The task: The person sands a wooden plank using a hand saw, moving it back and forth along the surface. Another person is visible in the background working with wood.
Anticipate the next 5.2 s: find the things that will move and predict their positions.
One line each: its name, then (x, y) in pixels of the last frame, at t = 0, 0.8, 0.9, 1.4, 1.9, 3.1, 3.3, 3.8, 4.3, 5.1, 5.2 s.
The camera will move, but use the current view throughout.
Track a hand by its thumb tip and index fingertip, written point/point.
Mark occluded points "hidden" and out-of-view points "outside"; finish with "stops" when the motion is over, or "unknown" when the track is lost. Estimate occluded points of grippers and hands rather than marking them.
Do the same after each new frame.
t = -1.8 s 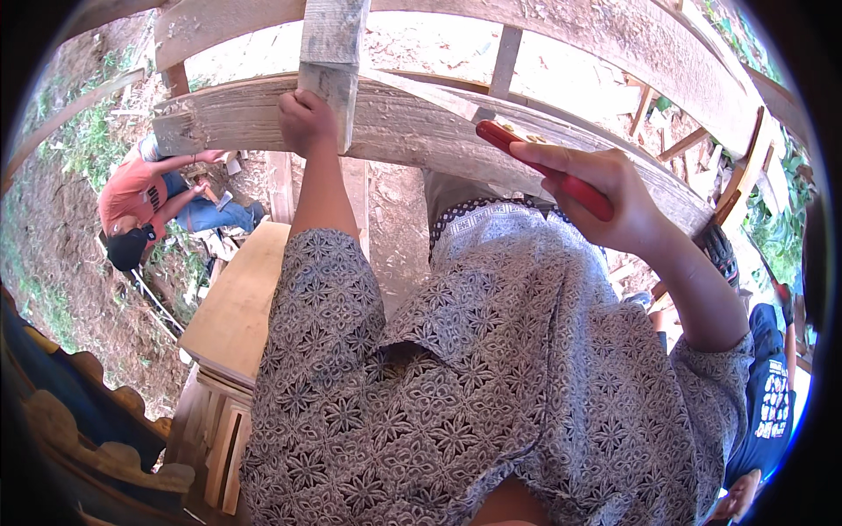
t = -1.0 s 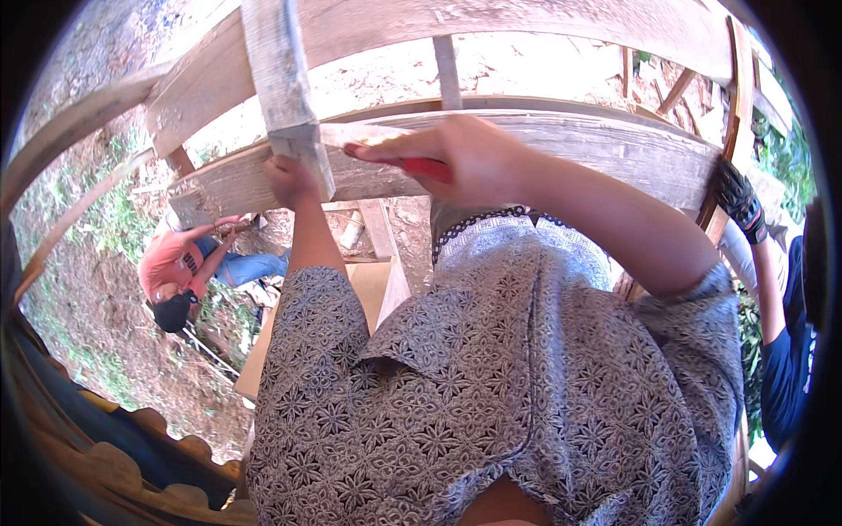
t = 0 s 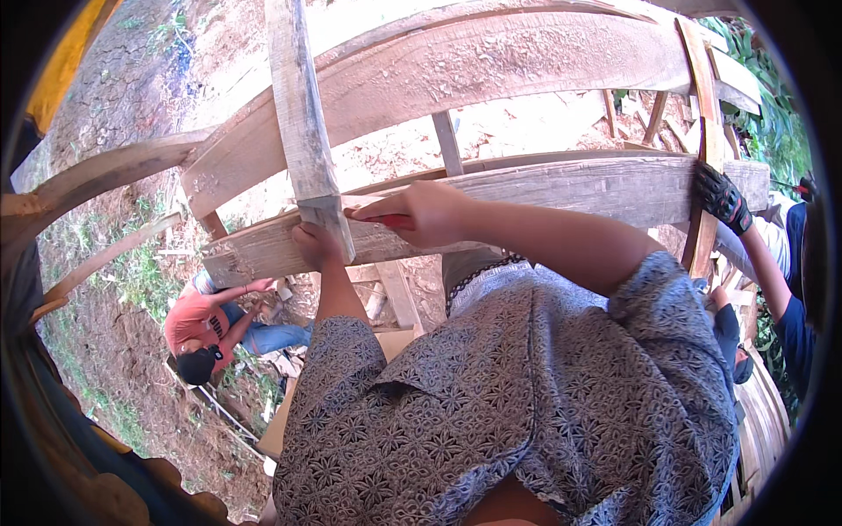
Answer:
hand saw with red handle: (353, 212) (298, 211) (312, 215) (346, 223) (303, 214) (372, 225) (345, 221) (305, 214) (320, 210) (345, 212) (314, 215)
right hand: (390, 225)/(357, 217) (327, 214)/(303, 211) (356, 215)/(324, 211) (393, 231)/(351, 222) (337, 218)/(305, 213) (422, 241)/(381, 222) (381, 227)/(346, 218) (332, 210)/(312, 202) (339, 208)/(318, 195) (382, 220)/(344, 211) (337, 210)/(311, 205)

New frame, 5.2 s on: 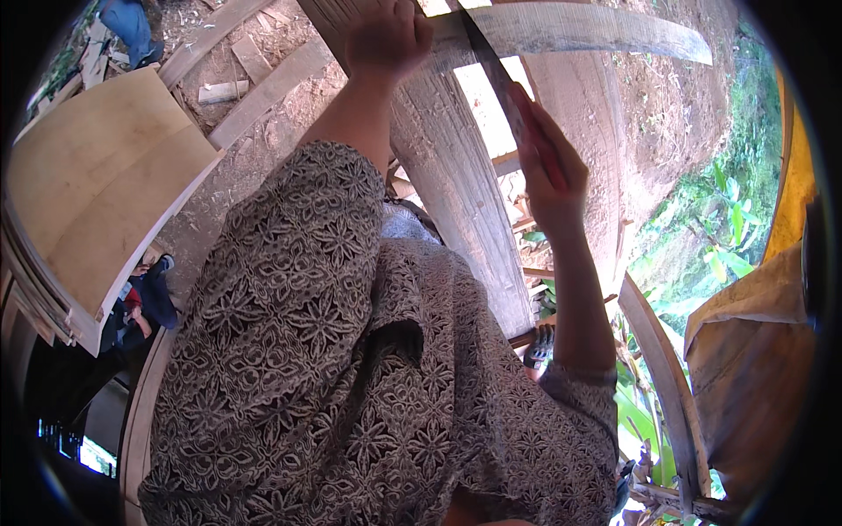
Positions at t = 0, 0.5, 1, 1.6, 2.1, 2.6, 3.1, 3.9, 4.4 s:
hand saw with red handle: (509, 89) (529, 104) (477, 3) (549, 188) (484, 26) (561, 188) (490, 24) (478, 18) (549, 197)
left hand: (419, 16)/(404, 15) (417, 9)/(403, 5) (436, 26)/(422, 22) (412, 2)/(402, 4) (428, 14)/(412, 19) (426, 4)/(411, 6) (429, 11)/(416, 14) (430, 16)/(412, 18) (414, 1)/(400, 4)
right hand: (529, 135)/(529, 94) (543, 153)/(545, 113) (492, 28)/(490, 11) (562, 253)/(569, 210) (489, 15)/outside (566, 251)/(581, 206) (495, 22)/(490, 10) outside (556, 260)/(565, 217)

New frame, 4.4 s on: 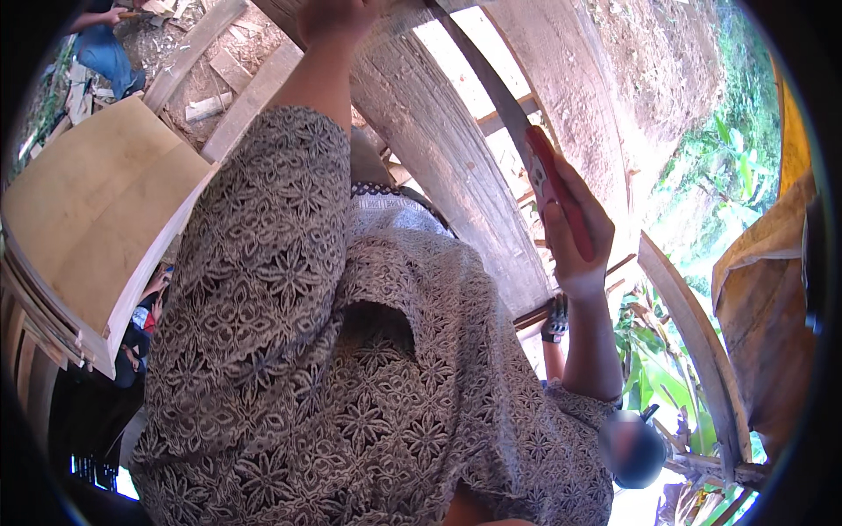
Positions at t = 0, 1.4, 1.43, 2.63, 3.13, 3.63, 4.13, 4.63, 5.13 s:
hand saw with red handle: (529, 135) outside outside (492, 97) (447, 28) (494, 105) (436, 20) (506, 117) outside
left hand: outside (363, 3)/(349, 12) outside/(345, 8) outside outside outside outside outside outside/(339, 1)
right hand: (551, 204)/(550, 154) (426, 11)/outside (427, 13)/outside (489, 154)/(496, 108) (455, 92)/(455, 48) (498, 167)/(504, 122) (451, 80)/(442, 36) (506, 170)/(514, 125) (427, 18)/outside

